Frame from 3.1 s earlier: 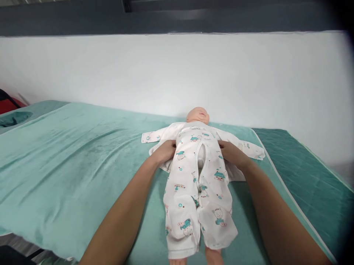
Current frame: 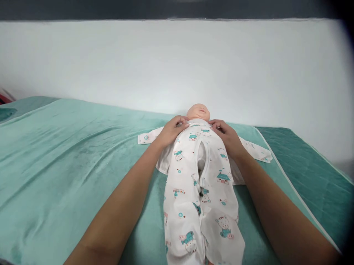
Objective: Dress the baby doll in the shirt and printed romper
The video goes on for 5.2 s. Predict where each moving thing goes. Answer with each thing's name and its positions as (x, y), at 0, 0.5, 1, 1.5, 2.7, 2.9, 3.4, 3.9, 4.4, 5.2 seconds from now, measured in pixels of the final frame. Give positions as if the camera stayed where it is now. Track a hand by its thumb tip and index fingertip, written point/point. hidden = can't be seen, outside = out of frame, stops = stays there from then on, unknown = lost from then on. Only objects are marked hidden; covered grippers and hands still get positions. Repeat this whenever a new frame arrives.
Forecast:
baby doll: (198, 141) (198, 141) (198, 141) (198, 141) (198, 141) (198, 141) (198, 141) (198, 141) (198, 141) (204, 145)
white printed romper pants: (200, 185) (199, 180) (200, 179) (202, 192) (206, 219) (208, 222) (207, 202) (208, 202) (210, 229) (209, 182)
left hand: (188, 124)/(186, 127) (186, 123)/(185, 124) (176, 156)/(179, 146) (167, 212)/(173, 203) outside outside outside/(228, 263) outside outside (197, 177)/(197, 161)

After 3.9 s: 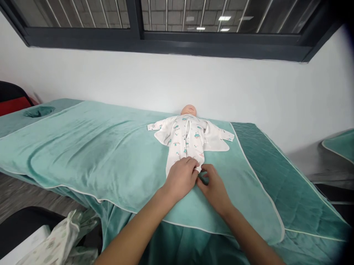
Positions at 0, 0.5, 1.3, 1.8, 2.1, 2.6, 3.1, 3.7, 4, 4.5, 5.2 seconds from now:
white printed romper pants: (186, 145) (185, 148) (192, 147) (190, 148) (191, 151) (188, 155) stops
white printed baby shirt: (189, 124) (189, 124) (189, 124) (189, 124) (189, 124) (190, 128) (189, 129) (190, 140) (189, 145) (188, 146) (190, 148)
left hand: (194, 170)/(199, 169) (187, 176)/(194, 178) (184, 144)/(185, 136) unknown
right hand: (199, 177)/(199, 171) (204, 186)/(202, 187) (197, 152)/(194, 148) (199, 157)/(194, 152) (203, 158)/(197, 156) (222, 146)/(223, 145) (214, 133)/(214, 135) (199, 117)/(199, 122) (191, 116)/(192, 118) (190, 112)/(190, 115) (191, 113)/(189, 114)

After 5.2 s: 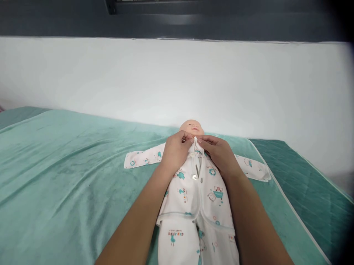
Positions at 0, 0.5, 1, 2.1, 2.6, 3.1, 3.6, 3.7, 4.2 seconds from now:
left hand: (192, 140)/(194, 141) (194, 142)/(193, 142) (191, 143)/(194, 142) (189, 146)/(195, 144) (192, 162)/(191, 162) (202, 162)/(201, 165) (198, 161)/(198, 161) (198, 161)/(198, 161) (200, 167)/(196, 165)
right hand: (199, 140)/(195, 138) (195, 147)/(194, 143) (194, 149)/(191, 140) (206, 149)/(197, 146) (196, 161)/(200, 164) (204, 166)/(205, 169) (204, 165)/(202, 161) (204, 166)/(201, 161) (197, 170)/(199, 164)

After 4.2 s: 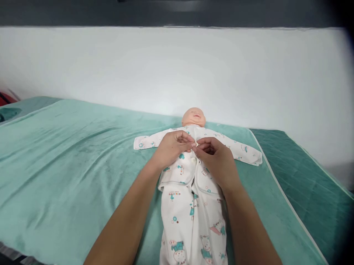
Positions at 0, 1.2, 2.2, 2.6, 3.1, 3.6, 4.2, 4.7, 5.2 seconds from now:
left hand: (198, 144)/(195, 144) (193, 162)/(193, 161) (198, 163)/(197, 162) (199, 159)/(194, 160) (198, 162)/(196, 163) (190, 162)/(195, 161) (189, 167)/(193, 161) (189, 169)/(189, 174) (159, 194)/(160, 184)
right hand: (195, 148)/(198, 144) (195, 166)/(206, 171) (200, 152)/(203, 167) (201, 149)/(201, 166) (201, 147)/(200, 163) (201, 148)/(200, 162) (199, 149)/(200, 163) (198, 156)/(196, 165) (204, 204)/(198, 199)

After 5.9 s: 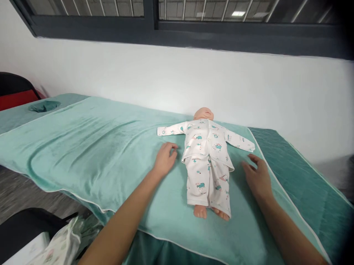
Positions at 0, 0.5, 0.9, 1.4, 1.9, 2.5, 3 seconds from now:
left hand: (174, 152)/(177, 148) (161, 132)/(162, 124) (157, 135)/(159, 127) (183, 194)/(187, 185) (188, 203)/(191, 202) (211, 210)/(218, 200) (212, 216)/(219, 214)
right hand: (242, 160)/(247, 155) (248, 145)/(251, 144) (256, 147)/(259, 144) (227, 203)/(227, 190) (215, 208)/(212, 206) (230, 220)/(230, 203) (243, 226)/(241, 221)

